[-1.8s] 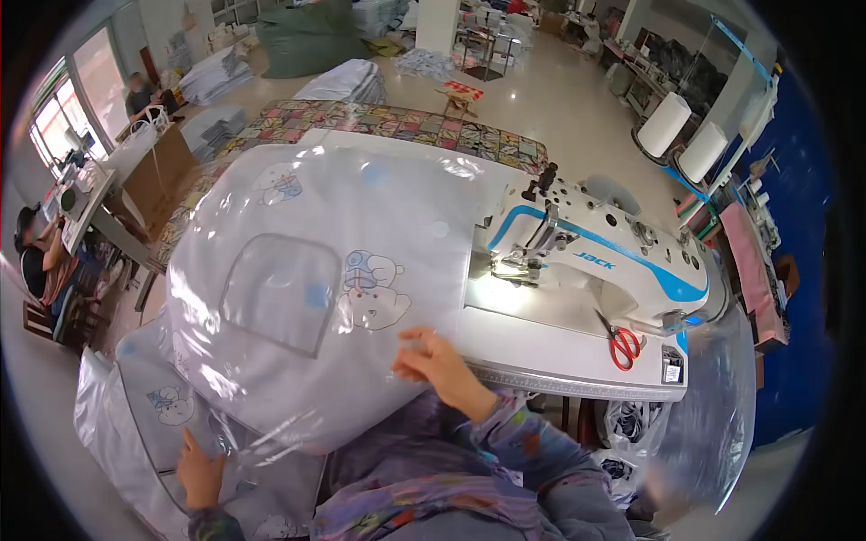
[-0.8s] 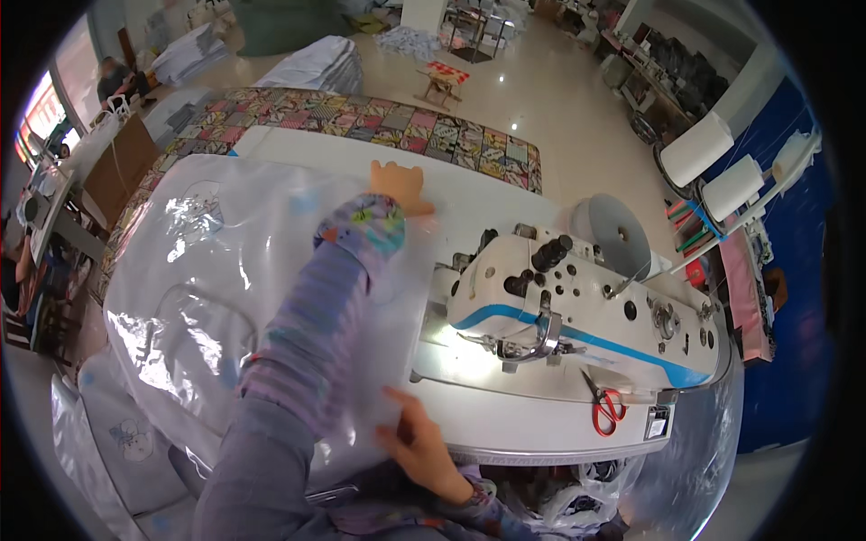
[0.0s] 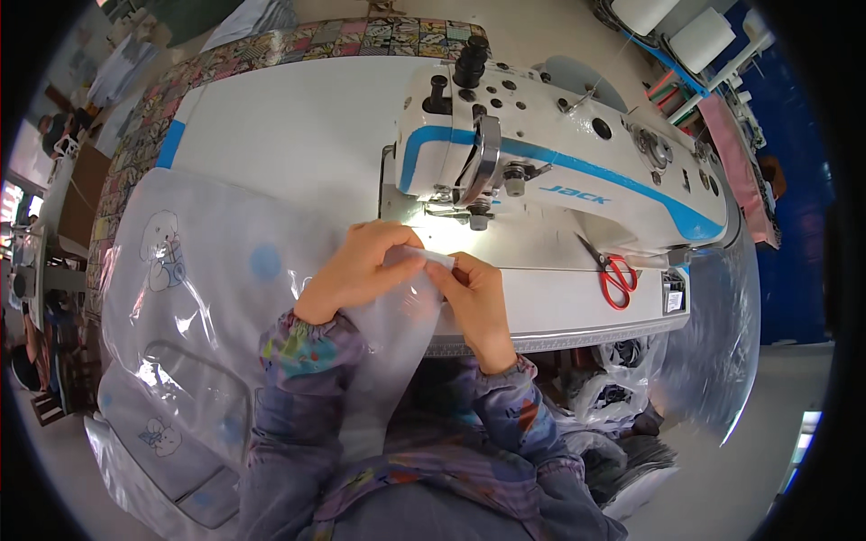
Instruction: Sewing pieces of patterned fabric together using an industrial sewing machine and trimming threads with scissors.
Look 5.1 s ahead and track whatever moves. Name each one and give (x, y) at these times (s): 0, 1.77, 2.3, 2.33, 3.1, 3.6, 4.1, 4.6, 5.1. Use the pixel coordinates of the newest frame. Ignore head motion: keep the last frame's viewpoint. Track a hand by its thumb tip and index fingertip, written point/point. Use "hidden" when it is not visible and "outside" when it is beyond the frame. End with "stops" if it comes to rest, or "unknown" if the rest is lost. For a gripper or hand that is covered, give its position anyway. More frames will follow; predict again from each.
bear-print fabric cover with clear plastic panel: (237, 318) (238, 305) (241, 308) (241, 310) (253, 341) (252, 313) (254, 284) (242, 261) (226, 268)
red-handled scissors: (612, 273) (612, 273) (612, 273) (612, 273) (612, 273) (612, 273) (612, 273) (605, 271) (383, 265)
left hand: (424, 265)/(410, 251) (411, 199)/(407, 194) (412, 196)/(408, 191) (412, 196)/(408, 189) (418, 300)/(405, 249) (425, 288)/(415, 239) (426, 262)/(409, 215) (379, 108)/(375, 105) (331, 204)/(327, 203)
right hand: (429, 266)/(432, 279) (488, 211)/(490, 214) (437, 316)/(439, 292) (425, 342)/(424, 309) (402, 429)/(392, 395) (411, 426)/(408, 378) (414, 389)/(415, 342) (616, 290)/(620, 260) (389, 264)/(362, 259)

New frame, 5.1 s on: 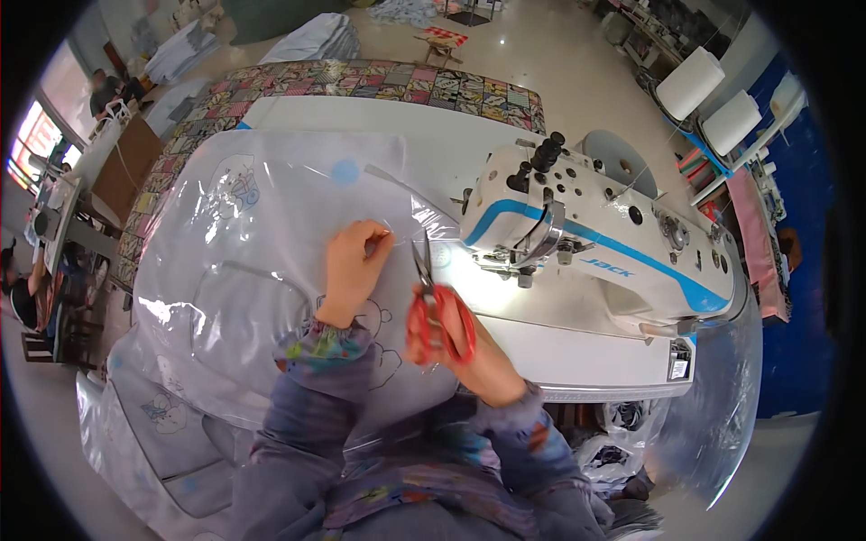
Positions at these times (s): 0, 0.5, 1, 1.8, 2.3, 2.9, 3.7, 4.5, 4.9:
bear-print fabric cover with clear plastic panel: (277, 277) (279, 265) (288, 272) (341, 285) (333, 302) (280, 302) (304, 290) (310, 299) (312, 293)
red-handled scissors: (436, 304) (386, 233) (522, 341) (589, 342) stops
dark gray fabric strap: hidden hidden hidden hidden hidden (302, 298) (366, 312) (376, 314) (376, 300)
left hand: (388, 240)/(385, 238) (386, 250)/(375, 244) (352, 221)/(351, 202) (343, 313)/(352, 303) (435, 376)/(428, 342) (432, 312)/(433, 303) (445, 349)/(450, 332) (448, 360)/(453, 334) (456, 355)/(457, 323)
right hand: (442, 305)/(413, 295) (390, 207)/(374, 223) (515, 350)/(530, 322) (618, 392)/(616, 400) (678, 428)/(678, 426) (381, 300)/(386, 286) (460, 326)/(462, 328) (418, 450)/(420, 444) (431, 444)/(421, 416)

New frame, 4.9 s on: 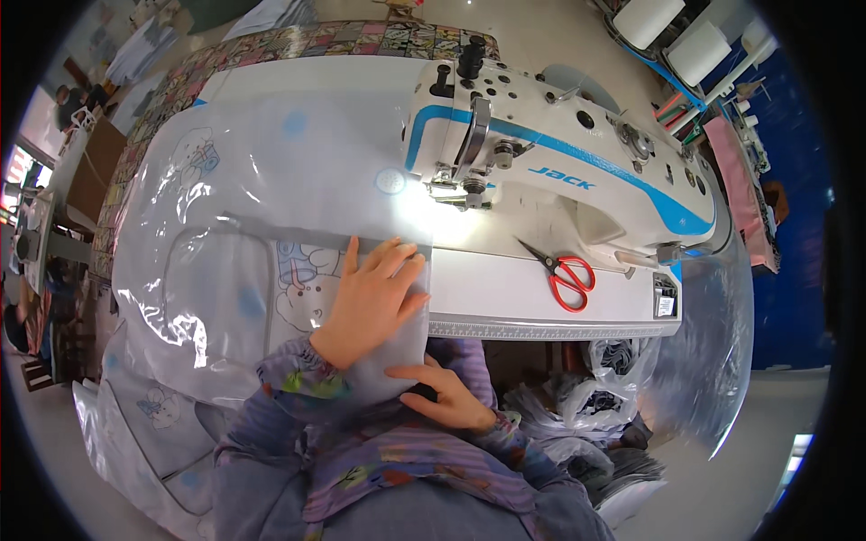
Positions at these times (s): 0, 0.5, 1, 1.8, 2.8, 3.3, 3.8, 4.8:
bear-print fabric cover with clear plastic panel: (268, 246) (269, 239) (274, 246) (275, 287) (285, 248) (288, 232) (285, 233) (275, 212)
dark gray fabric strap: (322, 238) (329, 201) (323, 170) stops
left hand: (421, 296)/(417, 261) (425, 274)/(430, 240) (407, 307)/(420, 281) (410, 426)/(425, 387) (402, 371)/(407, 334) (425, 360)/(423, 319) (397, 337)/(403, 297) (411, 267)/(422, 236)
right hand: (404, 393)/(390, 363) (397, 380)/(398, 337) (394, 348)/(416, 297) (364, 401)/(364, 354) (390, 413)/(392, 369) (395, 405)/(393, 364) (383, 406)/(383, 358) (377, 379)/(385, 324)

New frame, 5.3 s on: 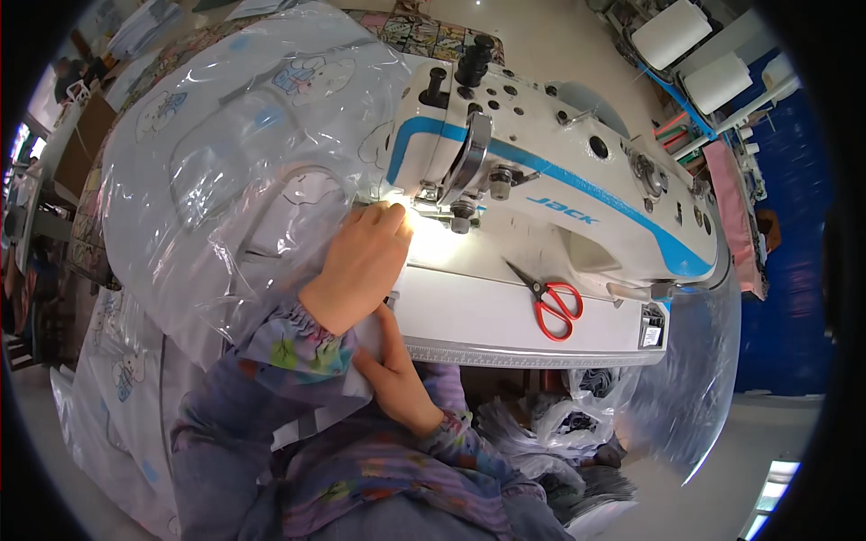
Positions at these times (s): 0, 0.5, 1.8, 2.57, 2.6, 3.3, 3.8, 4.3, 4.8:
bear-print fabric cover with clear plastic panel: (244, 210) (244, 225) (264, 266) (307, 298) (324, 306) (310, 267) (255, 248) (240, 224) (231, 234)
pale lavender fabric strap: hidden hidden hidden hidden hidden (503, 356) (507, 357) (481, 306) (356, 339)
left hand: (392, 252)/(402, 234) (355, 301)/(375, 266) (238, 142)/(271, 125) (220, 216)/(253, 189) (235, 230)/(268, 204) (516, 345)/(521, 352) (407, 363)/(433, 323) (344, 331)/(365, 298) (439, 354)/(437, 339)
right hand: (349, 360)/(368, 304) (324, 392)/(320, 367) (405, 397)/(416, 368) (525, 447)/(516, 451) (526, 446)/(518, 450) (505, 366)/(498, 370) (548, 367)/(546, 372) (525, 301)/(523, 302) (328, 348)/(326, 349)

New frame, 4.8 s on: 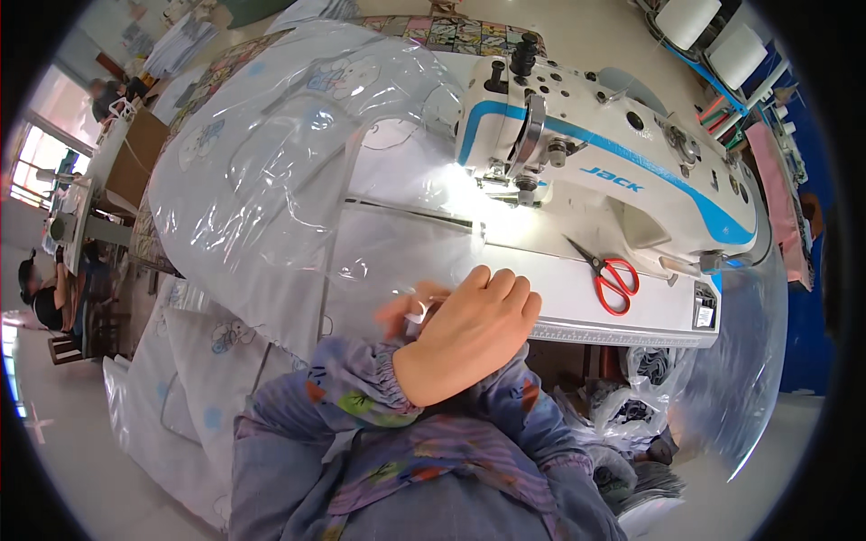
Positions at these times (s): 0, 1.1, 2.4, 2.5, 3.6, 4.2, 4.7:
bear-print fabric cover with clear plastic panel: (311, 216) (317, 192) (319, 214) (321, 213) (327, 203) (327, 191) (330, 189)
pale lavender fabric strap: (430, 311) (464, 230) hidden hidden hidden hidden hidden
left hand: (508, 325)/(506, 309) (434, 248)/(462, 225) (439, 260)/(454, 249) (441, 261)/(455, 250) (444, 253)/(469, 237) (452, 234)/(475, 217) (460, 222)/(471, 210)
right hand: (404, 320)/(401, 322) (442, 227)/(444, 235) (486, 373)/(487, 335) (487, 381)/(486, 347) (465, 264)/(466, 233) (474, 242)/(474, 218) (512, 221)/(511, 218)

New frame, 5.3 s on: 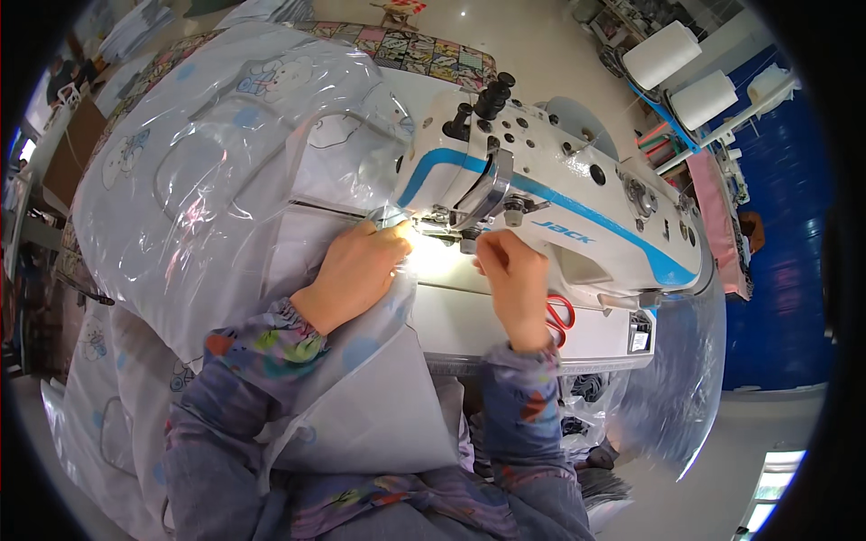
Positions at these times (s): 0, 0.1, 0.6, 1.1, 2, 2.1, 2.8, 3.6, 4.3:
bear-print fabric cover with clear plastic panel: (257, 216) (254, 215) (259, 239) (259, 249) (249, 254) (248, 249) (258, 257) (271, 252) (279, 252)
red-handled scissors: (556, 315) (530, 290) (539, 276) stops
left hand: (390, 265)/(402, 254) (390, 260)/(402, 250) (282, 392)/(279, 389) (255, 394)/(256, 385) (324, 288)/(362, 257) (336, 278)/(373, 251) (352, 320)/(371, 299) (379, 319)/(401, 298) (220, 362)/(191, 329)
right hand: (483, 252)/(483, 248) (519, 285)/(522, 270) (509, 305)/(528, 280) (316, 484)/(313, 475) (434, 344)/(436, 318) (416, 340)/(418, 319) (432, 355)/(414, 329) (447, 338)/(423, 310) (440, 293)/(416, 260)

